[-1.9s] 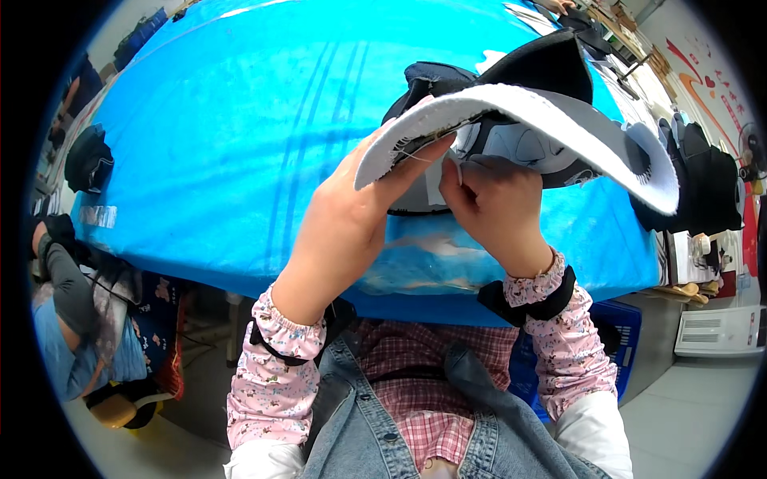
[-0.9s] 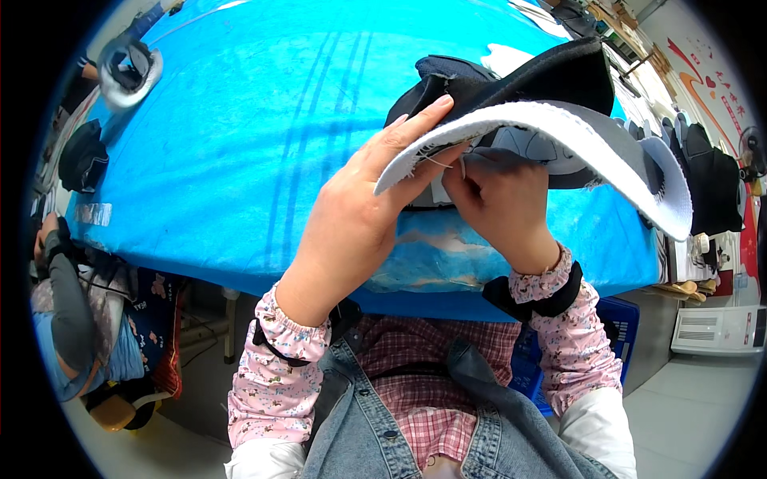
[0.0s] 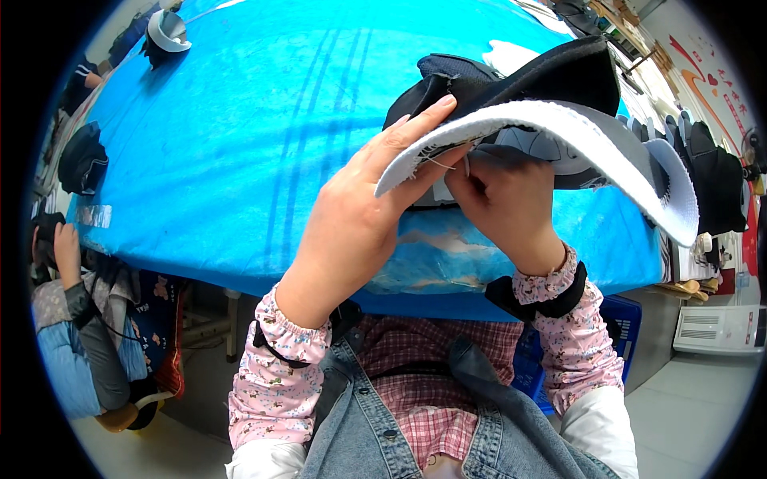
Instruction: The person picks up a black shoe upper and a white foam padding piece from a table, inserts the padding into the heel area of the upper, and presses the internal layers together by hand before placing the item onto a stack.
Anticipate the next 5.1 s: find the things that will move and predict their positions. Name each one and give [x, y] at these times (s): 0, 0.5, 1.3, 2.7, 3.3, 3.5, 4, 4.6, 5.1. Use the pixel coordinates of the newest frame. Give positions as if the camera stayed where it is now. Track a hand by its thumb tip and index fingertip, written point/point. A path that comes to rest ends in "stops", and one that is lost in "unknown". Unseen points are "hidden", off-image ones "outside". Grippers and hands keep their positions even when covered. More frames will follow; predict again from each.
black shoe upper with white rim: [532, 125] [531, 123] [508, 97] [505, 124] [501, 122] [492, 114] [457, 114] [348, 100] [349, 123]
white foam padding piece: [437, 193] [434, 193] hidden [474, 173] [474, 173] [465, 172] [458, 177] [416, 153] hidden
left hand: [412, 190]/[470, 148] [415, 189]/[461, 150] [441, 167]/[458, 138] [434, 193]/[469, 146] [438, 186]/[468, 143] [439, 183]/[465, 143] [423, 183]/[432, 135] [397, 164]/[398, 117] [380, 161]/[382, 142]
right hand: [453, 163]/[466, 175] [448, 166]/[463, 175] [452, 171]/[467, 161] [496, 164]/[494, 153] [492, 166]/[489, 158] [484, 170]/[484, 162] [487, 202]/[504, 210] [453, 158]/[464, 139] [456, 169]/[459, 141]

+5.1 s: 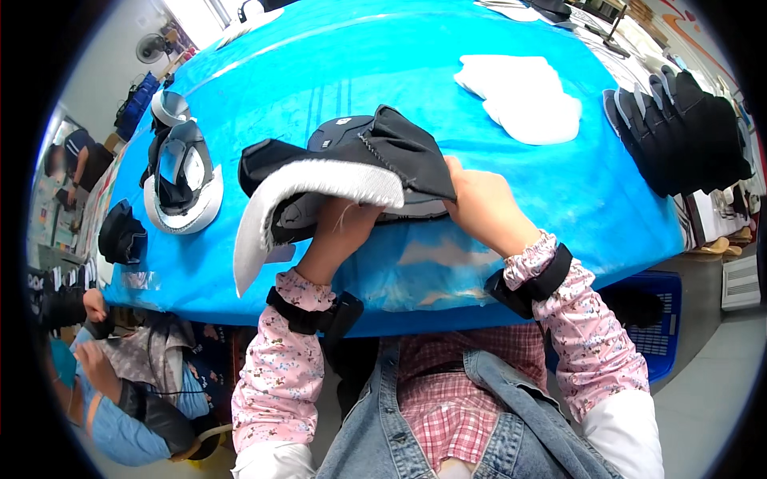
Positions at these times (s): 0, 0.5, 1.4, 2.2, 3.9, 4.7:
black shoe upper with white rim: [348, 174] [340, 169] [334, 167] [361, 111] [412, 146] [419, 308]
white foam padding piece: hidden hidden hidden [439, 252] [434, 280] hidden
left hand: [382, 200]/[380, 183] [344, 194]/[345, 184] [394, 211]/[399, 181] [384, 272]/[404, 259] [391, 297]/[403, 295] [408, 268]/[386, 247]
right hand: [450, 191]/[447, 166] [444, 185]/[440, 162] [437, 180]/[438, 159] [467, 226]/[470, 249] [481, 271]/[469, 257] [452, 243]/[475, 225]

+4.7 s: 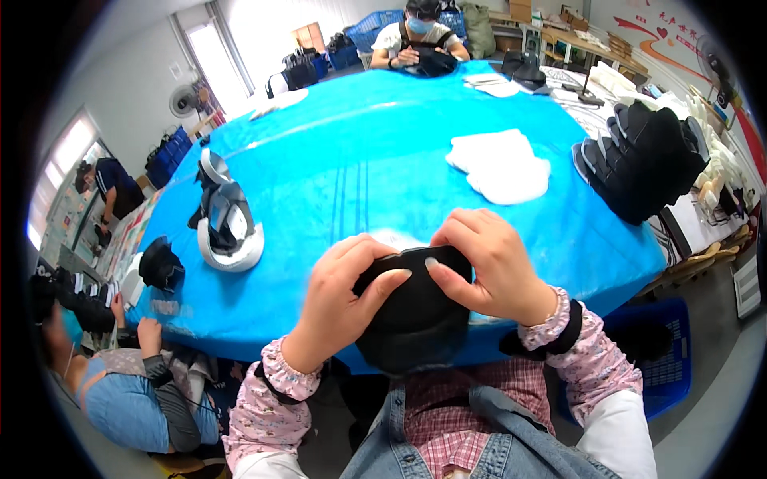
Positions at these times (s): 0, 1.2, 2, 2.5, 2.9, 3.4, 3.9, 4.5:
black shoe upper with white rim: [413, 305] [419, 316] [428, 352] [411, 342] [385, 339] [438, 379] [421, 365] [467, 175]
left hand: [406, 278]/[392, 266] [316, 231]/[380, 286] [340, 257]/[384, 327] [354, 272]/[384, 318] [419, 308]/[420, 339] [385, 282]/[417, 350] [390, 268]/[403, 325] [345, 285]/[441, 288]
right hand: [432, 261]/[448, 253] [492, 201]/[468, 273] [491, 230]/[487, 303] [490, 228]/[467, 288] [447, 314]/[462, 333] [501, 258]/[484, 337] [448, 357]/[461, 330] [431, 299]/[443, 277]

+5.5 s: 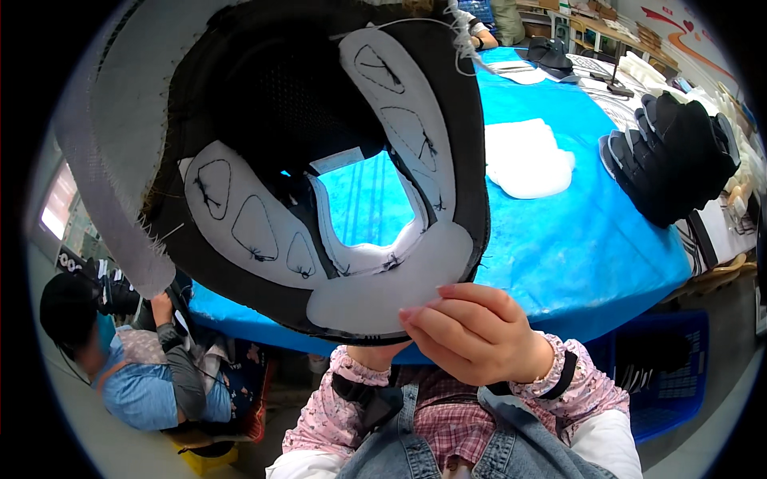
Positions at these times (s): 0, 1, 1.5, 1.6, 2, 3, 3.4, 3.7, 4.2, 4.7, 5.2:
black shoe upper with white rim: [306, 156] [714, 125] [716, 129] [713, 122] [714, 130] stops
black shoe upper with white rim: [247, 218] [247, 218] [247, 218] [247, 218] [247, 218] [247, 218] [247, 218] [247, 218] [240, 224] [307, 185] [419, 157]
left hand: [388, 293]/[396, 270] [395, 247]/[405, 242] [399, 254]/[408, 244] [393, 250]/[400, 239] [392, 252]/[400, 239] [436, 369]/[440, 361] outside [398, 271]/[423, 204] [239, 240]/[221, 244] [274, 181]/[270, 164] [398, 121]/[398, 85]
right hand: [427, 331]/[412, 325] [738, 176]/[734, 169] unknown

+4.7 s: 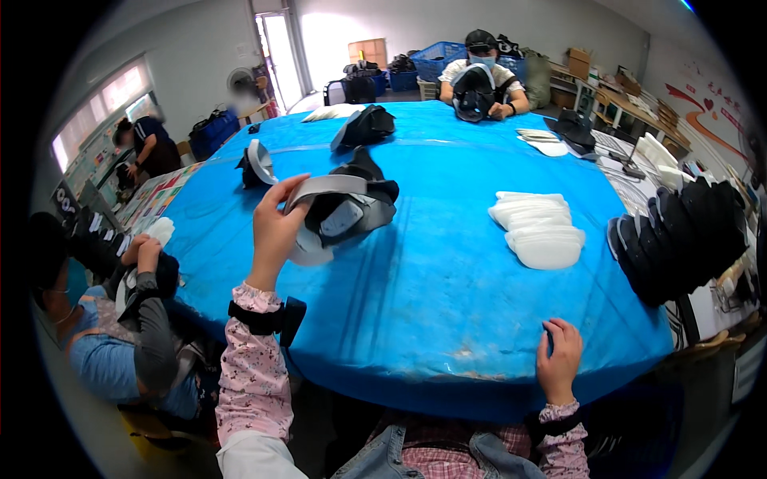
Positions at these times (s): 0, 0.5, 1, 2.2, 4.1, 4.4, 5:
black shoe upper with white rim: [339, 210] [451, 210] [477, 206] [474, 186] [444, 216] [430, 202] [419, 189]
left hand: [307, 197]/[306, 178] [451, 175]/[462, 142] [413, 226]/[418, 208] [438, 250]/[436, 238] [400, 232]/[400, 219] [394, 231]/[394, 220] [395, 220]/[396, 216]
right hand: [546, 336]/[549, 325] [467, 259]/[484, 228] [486, 239]/[480, 230] [481, 250]/[494, 224] [484, 256]/[489, 243] [484, 261]/[493, 235] [516, 253]/[531, 236]

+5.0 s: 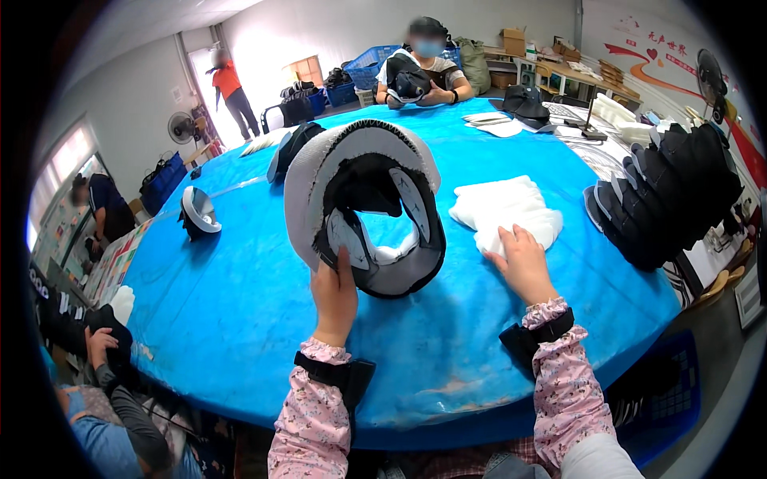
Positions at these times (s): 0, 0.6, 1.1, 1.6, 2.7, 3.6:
black shoe upper with white rim: [366, 207] [360, 206] [366, 208] [375, 211] [433, 192] [469, 220]
white foam padding piece: [518, 237] [501, 261] [497, 269] [506, 257] [433, 276] [408, 279]
left hand: [344, 249]/[345, 245] [346, 248]/[346, 247] [349, 252]/[349, 254] [338, 251]/[285, 231] [401, 283]/[380, 229] [427, 309]/[415, 263]
right hand: [490, 252]/[502, 229] [460, 268]/[478, 245] [462, 289]/[470, 259] [463, 271]/[482, 251] [459, 226]/[438, 223] [421, 293]/[406, 241]

